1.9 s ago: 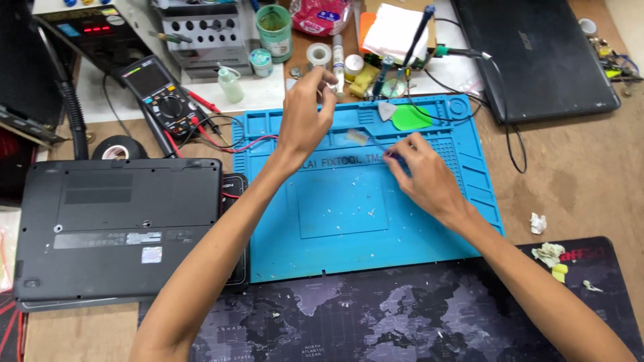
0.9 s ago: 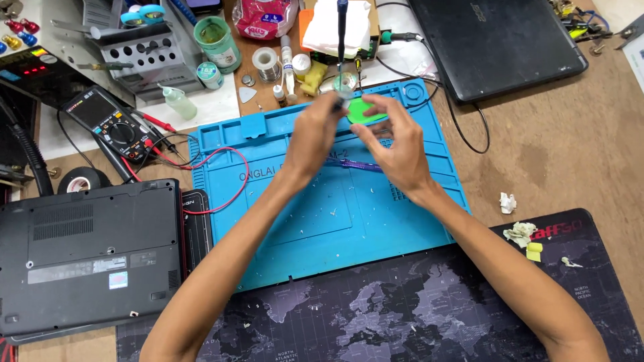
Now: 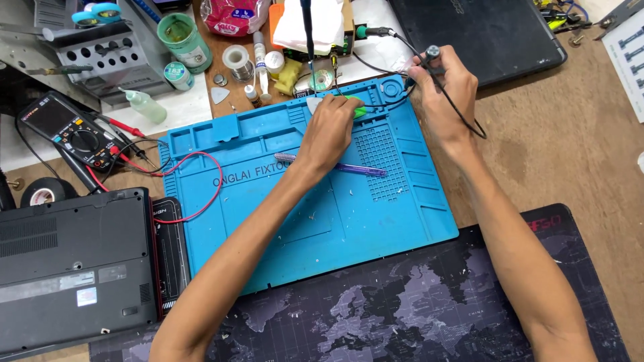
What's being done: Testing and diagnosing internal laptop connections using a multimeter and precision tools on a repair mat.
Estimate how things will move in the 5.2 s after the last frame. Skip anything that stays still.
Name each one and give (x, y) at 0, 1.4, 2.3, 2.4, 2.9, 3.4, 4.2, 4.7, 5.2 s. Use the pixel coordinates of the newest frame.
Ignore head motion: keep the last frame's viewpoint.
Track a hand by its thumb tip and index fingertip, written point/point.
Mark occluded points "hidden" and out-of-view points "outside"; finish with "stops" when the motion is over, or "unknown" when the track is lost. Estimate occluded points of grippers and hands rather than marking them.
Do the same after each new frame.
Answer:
dark precision screwdriver with silver cap: (423, 66) (430, 64) (386, 85) (388, 86) (406, 78) (392, 87) (226, 115) (224, 101) (242, 136)
small blue compartment lid: (224, 129) (224, 129) (224, 129) (224, 129) (224, 129) (215, 108) (219, 107) (224, 116) (227, 132)
black soldering iron cable: (450, 101) (460, 91) (435, 94) (436, 90) (447, 84) (441, 85) (423, 80) stops
left hand: (350, 113)/(360, 102) (377, 97)/(371, 103) (249, 131)/(253, 130) (240, 135)/(245, 135) (224, 148)/(230, 148) (210, 122)/(217, 120) (197, 118)/(208, 106) (193, 122)/(204, 97) (195, 151)/(220, 136)
right hand: (412, 67)/(417, 65) (427, 52)/(427, 54) (386, 91)/(387, 84) (386, 92)/(386, 81) (395, 80)/(399, 74) (392, 91)/(392, 82) (229, 122)/(227, 121) (221, 98)/(207, 82) (253, 135)/(238, 132)

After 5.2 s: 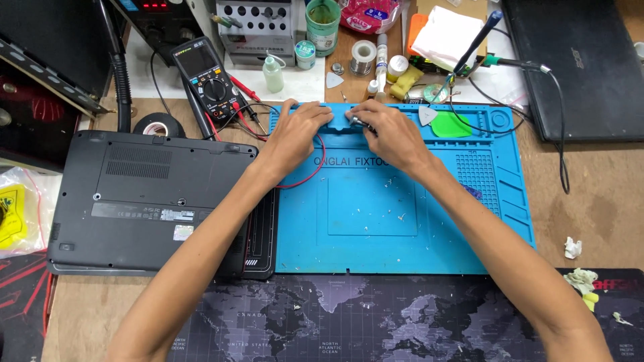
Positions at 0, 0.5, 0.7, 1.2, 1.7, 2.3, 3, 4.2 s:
purple toothbrush: (433, 175) (433, 175) (433, 175) (433, 175) (433, 175) (433, 175) (433, 175) (468, 155)
dark precision screwdriver with silver cap: (363, 125) (358, 133) (365, 137) (351, 137) (349, 134) (435, 79) (419, 87) (417, 85)
left hand: (305, 126)/(331, 119) (313, 125)/(333, 119) (308, 130)/(331, 117) (309, 129)/(335, 120) (319, 116)/(347, 109) (317, 135)/(352, 110) (318, 139)/(353, 110) (384, 147)/(392, 145)
right hand: (367, 126)/(353, 120) (365, 127)/(349, 121) (369, 131)/(353, 126) (361, 126)/(345, 120) (360, 129)/(341, 116) (428, 86)/(423, 82) (408, 86)/(414, 80) (478, 159)/(474, 155)

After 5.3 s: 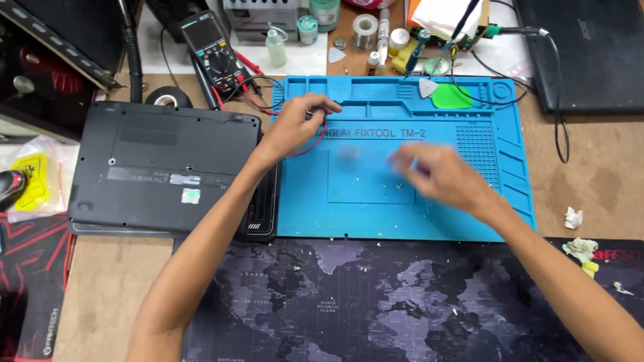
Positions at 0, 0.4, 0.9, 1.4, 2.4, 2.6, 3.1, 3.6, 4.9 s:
purple toothbrush: (390, 159) (373, 147) (338, 144) (328, 118) (346, 215) (348, 237) (385, 186) (292, 288) (398, 256)
red multimeter test lead: (323, 121) (292, 103) (266, 91) (265, 90) (276, 93) (287, 100) (304, 109) (287, 118) (308, 111)
left hand: (321, 110)/(340, 107) (282, 114)/(303, 114) (254, 120)/(262, 115) (254, 117)/(259, 121) (270, 118)/(275, 122) (288, 125)/(291, 126) (314, 136)/(311, 137) (326, 143)/(322, 141) (336, 209)/(340, 193)
right hand: (398, 168)/(394, 166) (373, 158)/(369, 156) (343, 147)/(344, 145) (329, 127)/(329, 125) (355, 214)/(355, 214) (360, 241)/(357, 242) (389, 209)/(385, 201) (311, 301)/(287, 283) (410, 248)/(397, 244)

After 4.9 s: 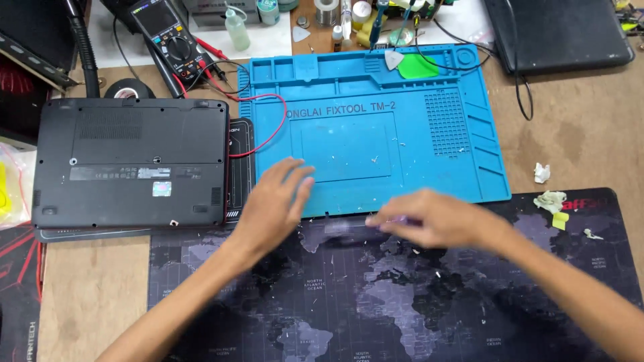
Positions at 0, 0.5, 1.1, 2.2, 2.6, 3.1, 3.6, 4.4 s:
purple toothbrush: (376, 222) (389, 147) (347, 143) (393, 109) (372, 169) (429, 169) (475, 151) (485, 135)
left hand: (313, 185)/(316, 170) (291, 135)/(307, 134) (273, 115)/(293, 118) (272, 106)/(290, 111) (278, 109)/(295, 113) (326, 133)/(331, 131) (361, 129)/(368, 133) (393, 122)/(408, 124)
right hand: (389, 216)/(377, 214) (385, 180)/(373, 175) (350, 159)/(348, 159) (387, 131)/(381, 125) (384, 159)/(375, 158) (439, 186)/(428, 181) (470, 174)/(462, 171) (477, 153)/(471, 145)

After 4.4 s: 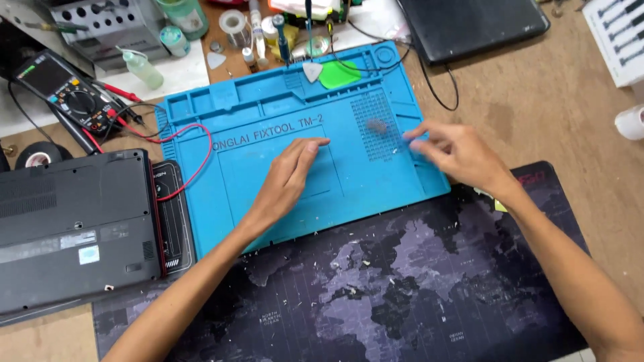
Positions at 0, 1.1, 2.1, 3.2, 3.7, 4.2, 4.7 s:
purple toothbrush: (411, 137) (361, 201) (343, 222) (429, 159) (416, 138) (424, 126) (428, 118)
left hand: (311, 145)/(332, 140) (270, 128)/(296, 129) (252, 126)/(281, 129) (344, 131)/(360, 135) (337, 122)/(355, 126) (341, 127)/(356, 134) (344, 123)/(355, 128)
right hand: (406, 156)/(400, 148) (366, 185)/(362, 188) (343, 208)/(339, 207) (442, 164)/(428, 163) (418, 137)/(414, 129) (429, 138)/(420, 138) (437, 130)/(425, 132)

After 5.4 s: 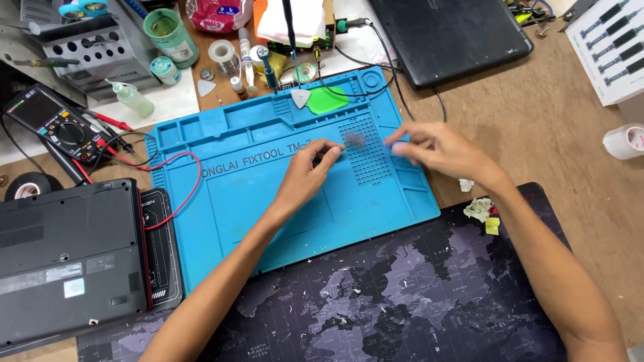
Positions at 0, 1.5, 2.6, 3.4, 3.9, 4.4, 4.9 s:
purple toothbrush: (392, 144) (427, 141) (465, 110) (440, 128) (412, 140) (419, 173) (415, 153)
left hand: (336, 148)/(343, 151) (334, 146)/(343, 150) (393, 125)/(389, 128) (355, 129)/(357, 131) (340, 131)/(344, 135) stops
right hand: (395, 145)/(388, 137) (438, 134)/(428, 138) (475, 113)/(464, 117) (449, 129)/(438, 133) (428, 150)/(411, 151) (436, 166)/(418, 169) (428, 159)/(415, 159)

